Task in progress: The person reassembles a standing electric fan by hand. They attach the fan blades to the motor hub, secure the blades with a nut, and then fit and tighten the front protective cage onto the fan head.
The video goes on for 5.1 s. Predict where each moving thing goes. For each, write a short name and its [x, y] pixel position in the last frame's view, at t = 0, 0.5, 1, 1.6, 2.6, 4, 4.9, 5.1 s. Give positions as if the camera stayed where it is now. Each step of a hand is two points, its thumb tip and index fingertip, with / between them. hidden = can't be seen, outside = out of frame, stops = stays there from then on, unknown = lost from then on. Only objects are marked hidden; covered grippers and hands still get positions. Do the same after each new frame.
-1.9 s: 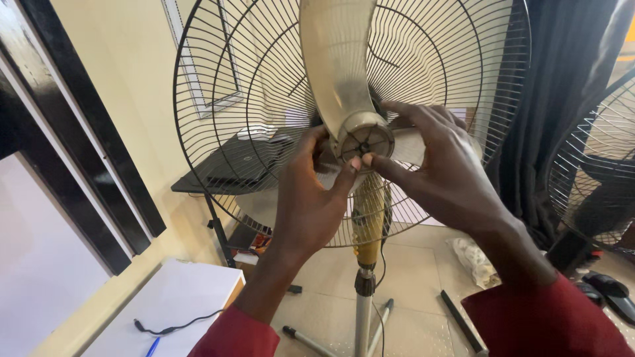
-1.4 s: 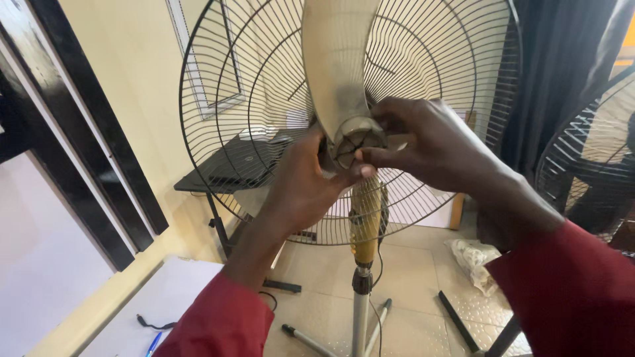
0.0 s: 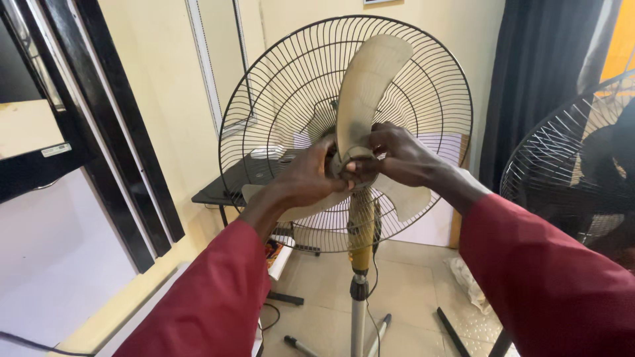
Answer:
beige three-blade fan propeller: [359, 167] [361, 175] [362, 174] [354, 180] [359, 179] [359, 174] stops
left hand: [354, 189]/[350, 147] [352, 193]/[361, 170] [351, 196]/[354, 168] [323, 190]/[332, 176] [347, 129]/[301, 40] [357, 147]/[332, 87] [341, 160]/[354, 115] [352, 154]/[382, 116]
right hand: [352, 169]/[365, 160] [360, 171]/[367, 161] [360, 170]/[358, 158] [325, 192]/[393, 142] [330, 184]/[377, 161] [332, 185]/[365, 141] [331, 177]/[379, 147] [331, 172]/[365, 151]

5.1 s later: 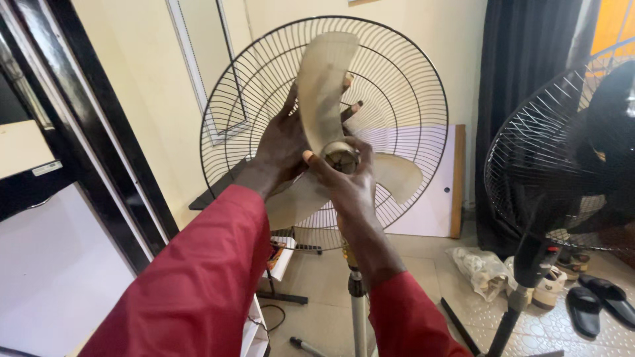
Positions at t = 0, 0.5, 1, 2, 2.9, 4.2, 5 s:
beige three-blade fan propeller: [340, 159] [329, 164] [335, 162] [329, 164] [331, 162] [325, 164] [323, 170]
left hand: [331, 141]/[355, 103] [331, 152]/[347, 125] [307, 98]/[328, 81] [307, 108]/[332, 81] [340, 159]/[353, 117] [298, 190]/[290, 156] [320, 204]/[299, 191]
right hand: [310, 160]/[342, 138] [326, 168]/[328, 140] [336, 172]/[332, 139] [339, 179]/[368, 145] [332, 176]/[325, 153] [335, 174]/[342, 151] [349, 170]/[345, 135]

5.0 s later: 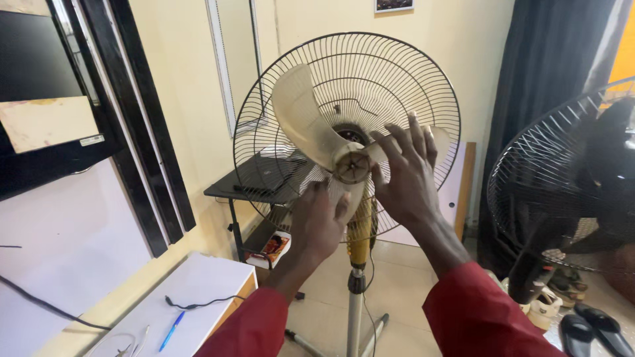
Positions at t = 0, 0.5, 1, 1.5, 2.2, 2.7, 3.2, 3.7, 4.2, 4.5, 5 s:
black round blade nut: hidden hidden hidden hidden hidden hidden hidden hidden hidden outside [376, 209]
left hand: [345, 196]/[326, 183] [282, 170]/[226, 139] [319, 193]/[280, 153] [321, 196]/[288, 161] [388, 242]/[374, 208] [612, 346]/[621, 351] unknown
right hand: [375, 167]/[375, 136] [401, 182]/[398, 172] [369, 211]/[391, 166] [399, 194]/[416, 150] [361, 240]/[360, 209] outside unknown

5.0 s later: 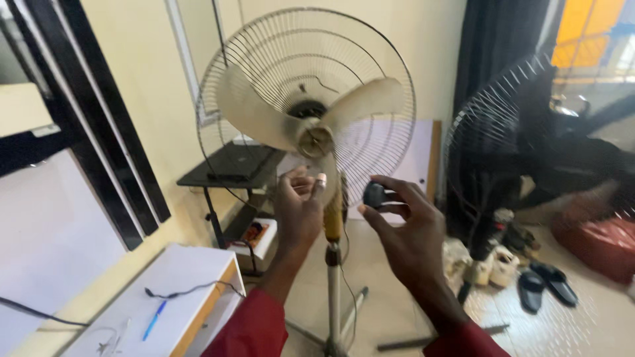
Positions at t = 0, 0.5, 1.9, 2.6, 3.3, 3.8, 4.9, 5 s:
black round blade nut: [373, 194] [322, 141] [325, 141] [325, 139] [328, 140] [325, 139] [323, 138] [319, 143]
left hand: [323, 180]/[306, 170] [319, 157]/[309, 143] [321, 147]/[318, 147] [317, 139]/[318, 142] [320, 146]/[318, 147] [318, 152]/[321, 149] [317, 161]/[315, 148] [318, 163]/[315, 147]
right hand: [363, 209]/[375, 179] [312, 153]/[323, 129] [332, 130]/[330, 160] [317, 148]/[333, 147] [322, 135]/[341, 157] [320, 148]/[324, 132] [317, 139]/[332, 137] [322, 151]/[328, 131]

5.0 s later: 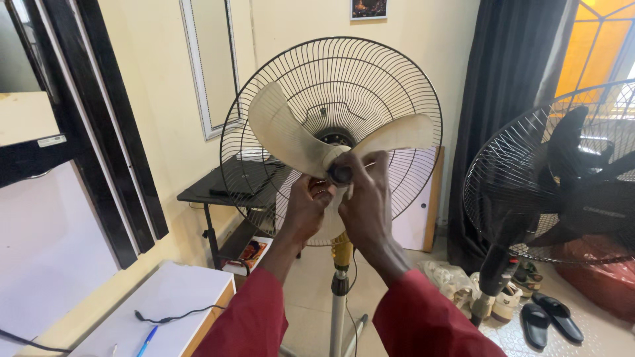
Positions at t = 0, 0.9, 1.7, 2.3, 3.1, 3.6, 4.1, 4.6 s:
left hand: [334, 190]/[331, 173] [334, 196]/[332, 174] [334, 197]/[330, 176] [337, 195]/[332, 176] [333, 189]/[336, 179] [332, 193]/[334, 180] [329, 196]/[307, 177] outside
right hand: [345, 180]/[352, 160] [342, 174]/[356, 164] [342, 168]/[355, 187] [341, 165]/[352, 188] [330, 176]/[351, 173] [327, 182]/[349, 172] [366, 197]/[376, 195] outside

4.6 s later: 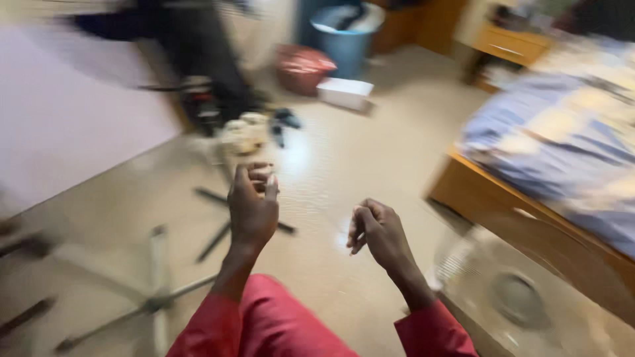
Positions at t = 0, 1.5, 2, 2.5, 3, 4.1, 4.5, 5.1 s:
round wire front fan cage: [518, 300] [526, 279] [460, 243] [333, 208] [198, 279] outside hidden hidden
dark-handled screwdriver: hidden outside [538, 321] hidden hidden hidden [72, 130] outside
left hand: [273, 178]/[265, 166] [430, 276]/[430, 273] [351, 235]/[356, 224] [214, 224]/[221, 210] [65, 316]/[74, 307] outside outside unknown
right hand: [360, 210]/[355, 223] outside [554, 299]/[533, 303] [368, 215]/[336, 223] [266, 223]/[233, 210] [189, 182]/[180, 160] [46, 114]/[36, 103] outside

